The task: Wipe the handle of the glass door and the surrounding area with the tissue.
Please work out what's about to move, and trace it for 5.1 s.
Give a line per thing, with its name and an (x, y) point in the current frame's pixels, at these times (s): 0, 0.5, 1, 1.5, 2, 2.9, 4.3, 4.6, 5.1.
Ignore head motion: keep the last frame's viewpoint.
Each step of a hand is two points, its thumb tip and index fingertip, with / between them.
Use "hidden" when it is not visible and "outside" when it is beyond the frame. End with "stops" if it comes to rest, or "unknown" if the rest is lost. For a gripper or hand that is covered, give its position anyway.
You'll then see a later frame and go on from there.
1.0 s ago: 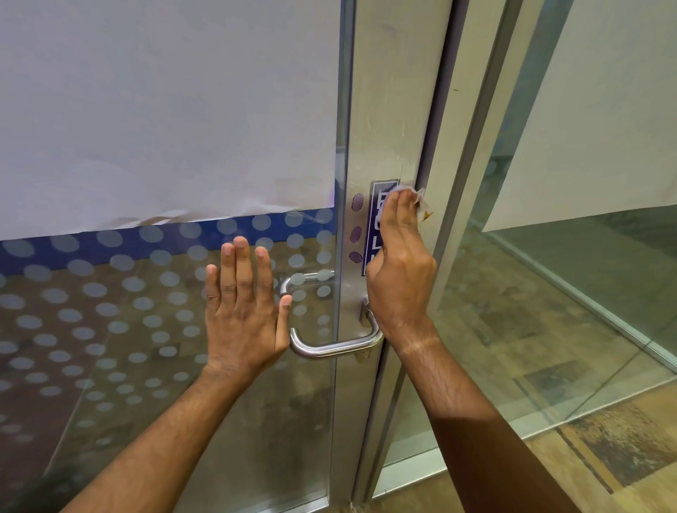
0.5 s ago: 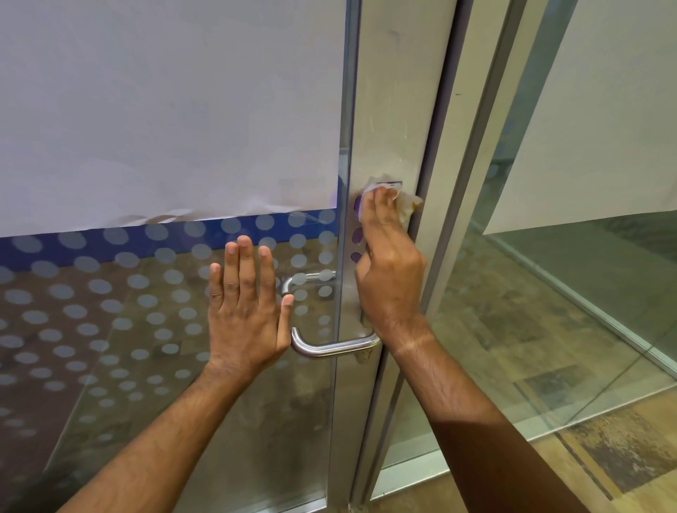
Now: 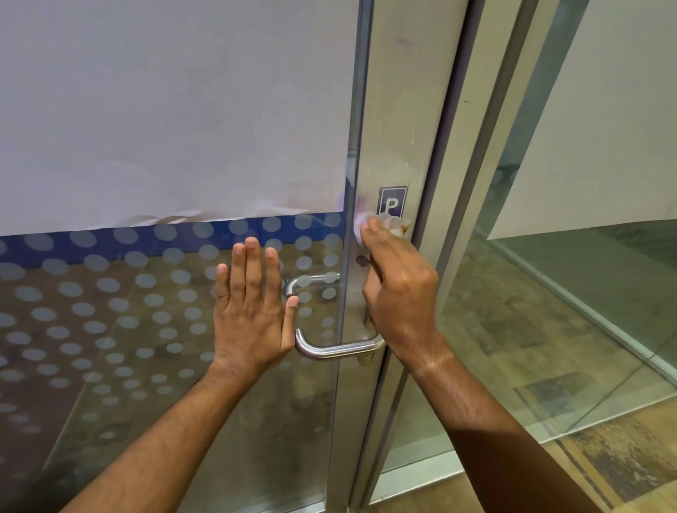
crumpled white tissue: (379, 223) (361, 223) (363, 201) (353, 216) (354, 210) (360, 250) (401, 281) (383, 283) (359, 295)
right hand: (383, 254)/(372, 224) (384, 241)/(375, 211) (369, 215)/(368, 194) (368, 237)/(363, 215) (365, 233)/(364, 207) (377, 267)/(368, 245) (414, 274)/(408, 250) (391, 294)/(379, 282) (364, 306)/(365, 288)

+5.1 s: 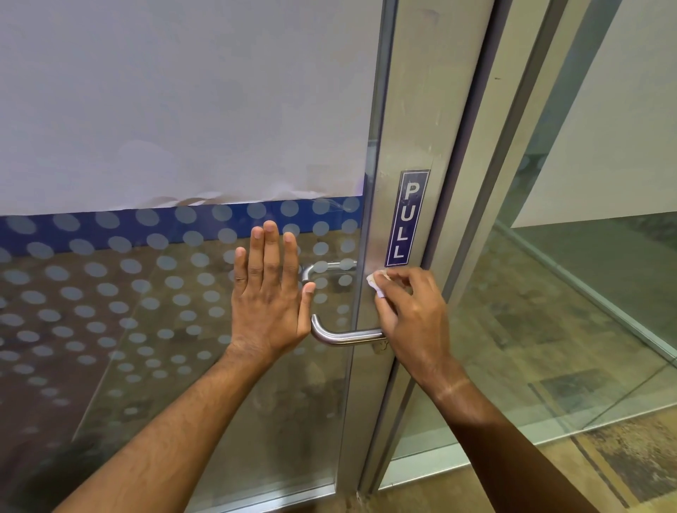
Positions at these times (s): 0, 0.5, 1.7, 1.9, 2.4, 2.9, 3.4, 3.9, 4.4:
crumpled white tissue: (376, 282) (376, 282) (386, 272) (414, 206) (380, 188) (381, 223) (384, 197) (416, 212) (377, 254)
right hand: (381, 293)/(382, 275) (382, 292)/(382, 274) (390, 280)/(390, 260) (420, 218)/(424, 194) (392, 198)/(386, 179) (389, 232)/(383, 212) (391, 213)/(388, 183) (417, 231)/(417, 203) (384, 264)/(384, 238)

